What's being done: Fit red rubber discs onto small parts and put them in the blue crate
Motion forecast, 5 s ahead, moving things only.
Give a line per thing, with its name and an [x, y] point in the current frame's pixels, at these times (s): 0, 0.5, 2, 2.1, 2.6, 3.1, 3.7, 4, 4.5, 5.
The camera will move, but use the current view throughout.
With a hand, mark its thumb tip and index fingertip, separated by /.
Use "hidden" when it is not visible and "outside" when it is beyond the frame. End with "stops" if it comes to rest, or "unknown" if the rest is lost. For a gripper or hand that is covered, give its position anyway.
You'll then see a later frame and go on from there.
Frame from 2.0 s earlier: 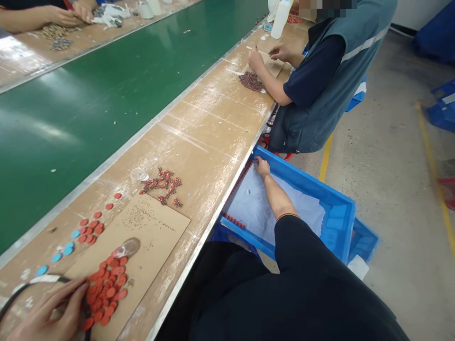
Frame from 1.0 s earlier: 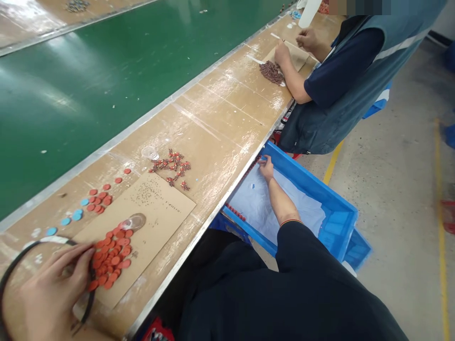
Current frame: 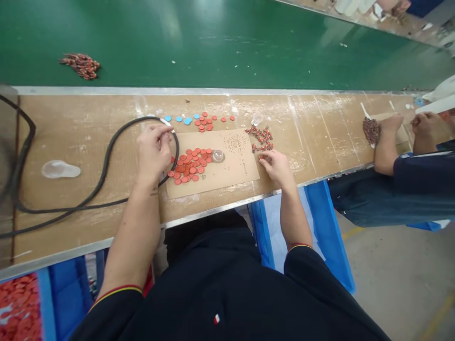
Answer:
small red and brown pronged part: hidden [244, 132] [227, 145] [228, 146] [223, 149] [222, 155] stops
left hand: [173, 130]/[175, 130] [178, 134]/[177, 126] [182, 136]/[173, 129] stops
right hand: [259, 159]/[256, 156] [244, 138]/[246, 132] [226, 150]/[223, 143] [226, 151]/[224, 144] [222, 153]/[220, 149] [222, 161]/[219, 158] stops

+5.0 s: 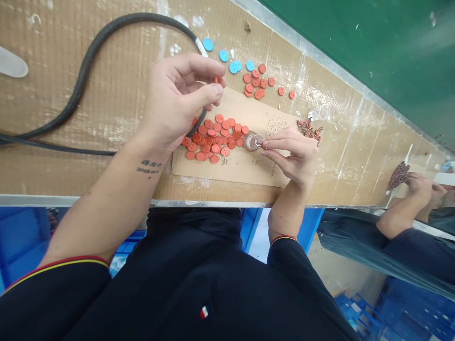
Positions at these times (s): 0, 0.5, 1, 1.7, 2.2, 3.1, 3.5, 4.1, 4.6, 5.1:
red rubber disc: [216, 81] [216, 80] [226, 88] [236, 107] [237, 114] [243, 116] [248, 122] stops
small red and brown pronged part: [262, 145] [262, 145] [315, 132] [306, 129] [297, 129] [293, 124] [281, 128] [269, 134] [262, 133] [260, 131]
left hand: [225, 96]/[225, 77] [227, 96]/[228, 76] [233, 94]/[228, 74] [245, 112]/[226, 107] [247, 122]/[215, 122] [248, 129]/[241, 103] [250, 130]/[238, 118] [252, 136]/[241, 116] [250, 142]/[246, 118] [250, 142]/[245, 117]
right hand: [258, 152]/[258, 150] [257, 153]/[258, 149] [301, 140]/[320, 131] [293, 138]/[315, 128] [286, 136]/[306, 132] [280, 134]/[297, 116] [267, 140]/[280, 125] [254, 144]/[273, 136] [250, 141]/[265, 136] [248, 140]/[259, 137]

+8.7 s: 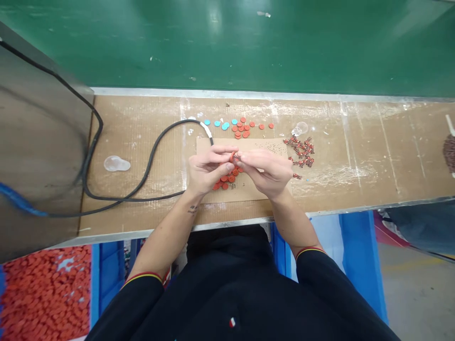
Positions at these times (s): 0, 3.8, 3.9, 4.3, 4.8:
right hand: [238, 162]/[235, 161] [303, 212]/[300, 210] [327, 216]/[324, 213] [303, 175]/[300, 172] [296, 178]/[290, 176]

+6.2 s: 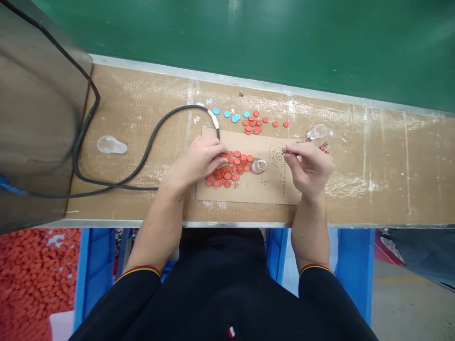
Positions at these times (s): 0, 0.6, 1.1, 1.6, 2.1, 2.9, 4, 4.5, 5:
red rubber disc: hidden [220, 131] [222, 133] [217, 133] [225, 139] [227, 139] [223, 134] stops
small red and brown pronged part: [286, 152] [279, 162] [283, 162] [285, 162] [281, 166] [276, 164] stops
left hand: [224, 156]/[225, 159] [221, 134]/[222, 126] [221, 136]/[221, 125] [217, 135]/[216, 127] [230, 142]/[226, 132] [235, 148]/[230, 132] [220, 137]/[224, 126] [223, 133]/[221, 122] [221, 138]/[222, 123]
right hand: [284, 154]/[280, 151] [274, 163]/[273, 161] [277, 166]/[279, 159] [278, 165]/[280, 161] [273, 167]/[274, 165] [271, 167]/[273, 165] stops

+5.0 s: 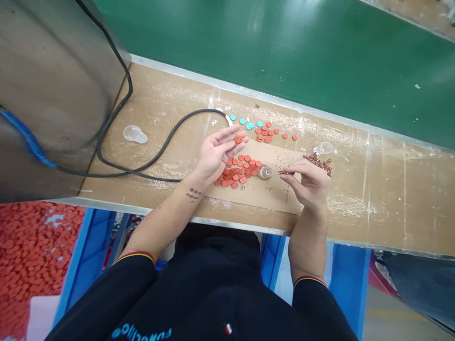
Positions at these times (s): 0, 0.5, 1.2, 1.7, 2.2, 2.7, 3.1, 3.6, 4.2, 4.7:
small red and brown pronged part: [284, 172] [284, 173] [277, 174] [273, 175] [273, 175] [272, 174] [272, 174] [299, 165] [294, 168] [295, 167]
right hand: [277, 175]/[280, 172] [276, 175]/[278, 172] [275, 176]/[272, 174] [272, 176]/[270, 177] [272, 177]/[269, 177] [274, 175]/[270, 177] [273, 175]/[268, 177] [298, 167]/[295, 167] [296, 172]/[292, 169] [294, 170]/[289, 168]

